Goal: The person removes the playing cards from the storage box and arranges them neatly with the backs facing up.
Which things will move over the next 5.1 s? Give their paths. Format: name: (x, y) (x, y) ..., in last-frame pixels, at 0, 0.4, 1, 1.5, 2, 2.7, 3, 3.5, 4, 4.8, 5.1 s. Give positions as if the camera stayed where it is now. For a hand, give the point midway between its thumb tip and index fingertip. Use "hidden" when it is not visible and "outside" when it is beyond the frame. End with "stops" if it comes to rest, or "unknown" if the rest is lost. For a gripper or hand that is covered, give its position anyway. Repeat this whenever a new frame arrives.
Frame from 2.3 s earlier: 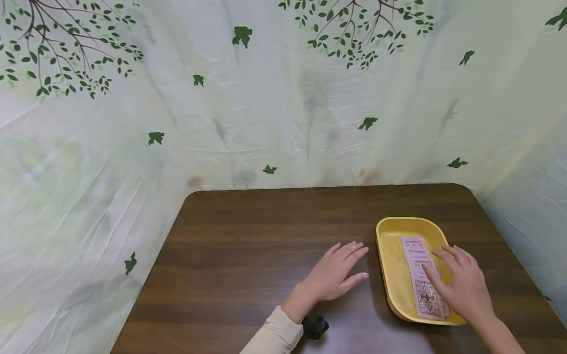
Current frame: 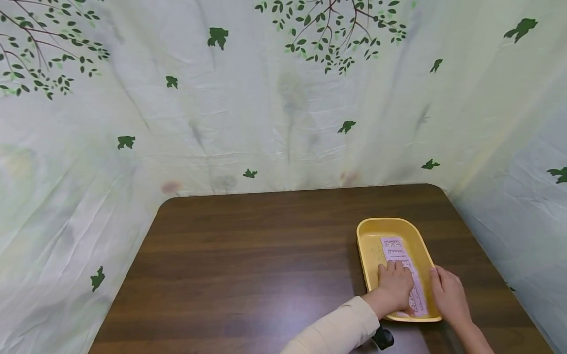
red-patterned playing card: (413, 297) (413, 297) (413, 297) (414, 296) (413, 296) (413, 294) (411, 288) (405, 270) (357, 238) (338, 251) (337, 247)
left hand: (401, 297) (401, 297) (403, 295) (405, 293) (404, 294) (410, 297) (411, 299) (397, 267) (353, 241) (334, 254) (333, 251)

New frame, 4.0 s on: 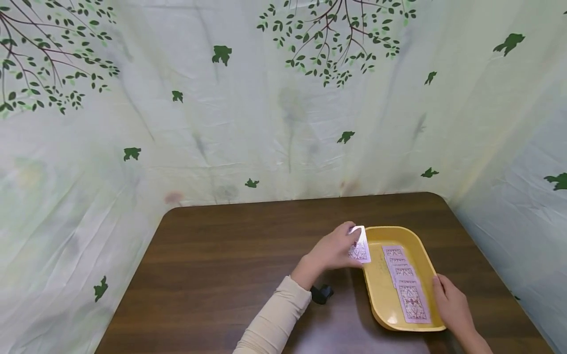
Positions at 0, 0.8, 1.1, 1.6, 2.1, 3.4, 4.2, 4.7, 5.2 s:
red-patterned playing card: (358, 245) (339, 258) (338, 255) (339, 249) stops
left hand: (354, 248) (336, 262) (335, 259) (336, 253) (336, 249) (335, 236) (391, 250) (410, 275) (410, 298)

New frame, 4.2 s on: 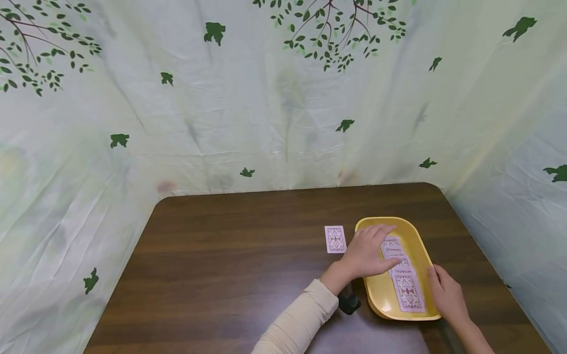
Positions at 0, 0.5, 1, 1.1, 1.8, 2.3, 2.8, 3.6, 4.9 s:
red-patterned playing card: (408, 292) (408, 292) (408, 292) (408, 292) (408, 292) (411, 293) (411, 292) (411, 290) (405, 270)
left hand: (390, 243) (407, 267) (406, 290) (404, 293) (404, 292) (404, 291) (406, 292) (405, 300) (398, 270)

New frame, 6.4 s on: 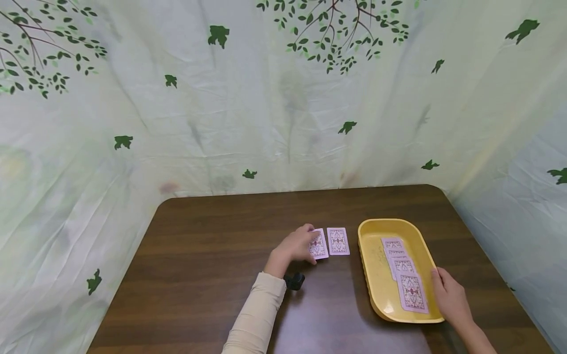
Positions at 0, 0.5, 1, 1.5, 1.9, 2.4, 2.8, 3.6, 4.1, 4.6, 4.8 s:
left hand: (310, 248) (305, 250) (305, 247) (305, 243) (304, 244) (310, 243) (325, 232) (365, 249) (398, 276) (405, 291) (406, 294)

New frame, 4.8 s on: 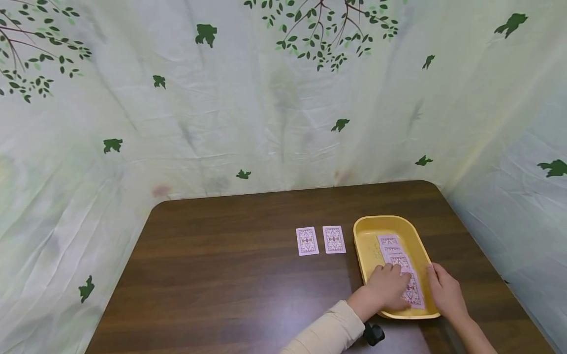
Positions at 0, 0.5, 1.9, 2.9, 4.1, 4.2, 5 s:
red-patterned playing card: (409, 289) (409, 289) (410, 291) (410, 292) (409, 289) (411, 286) (381, 259)
left hand: (402, 291) (403, 293) (402, 293) (407, 297) (408, 296) (410, 293) (380, 263)

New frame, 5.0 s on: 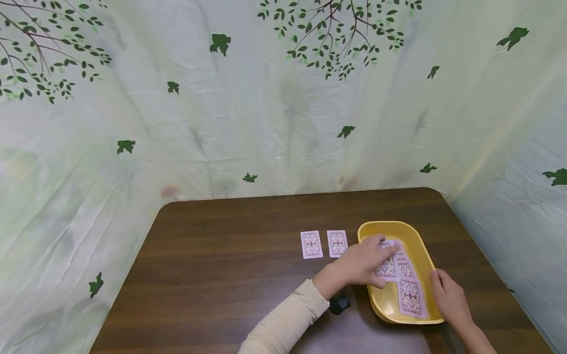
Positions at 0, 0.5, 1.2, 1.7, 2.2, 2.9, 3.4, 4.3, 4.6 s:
red-patterned playing card: (384, 263) (340, 250) (296, 245) (288, 247) (287, 247) (284, 253) stops
left hand: (384, 266) (336, 249) (292, 245) (284, 246) (283, 247) (280, 254) unknown
right hand: (424, 271) (424, 271) (424, 271) (424, 271) (422, 272) (425, 284) (426, 285) (425, 284) (425, 289)

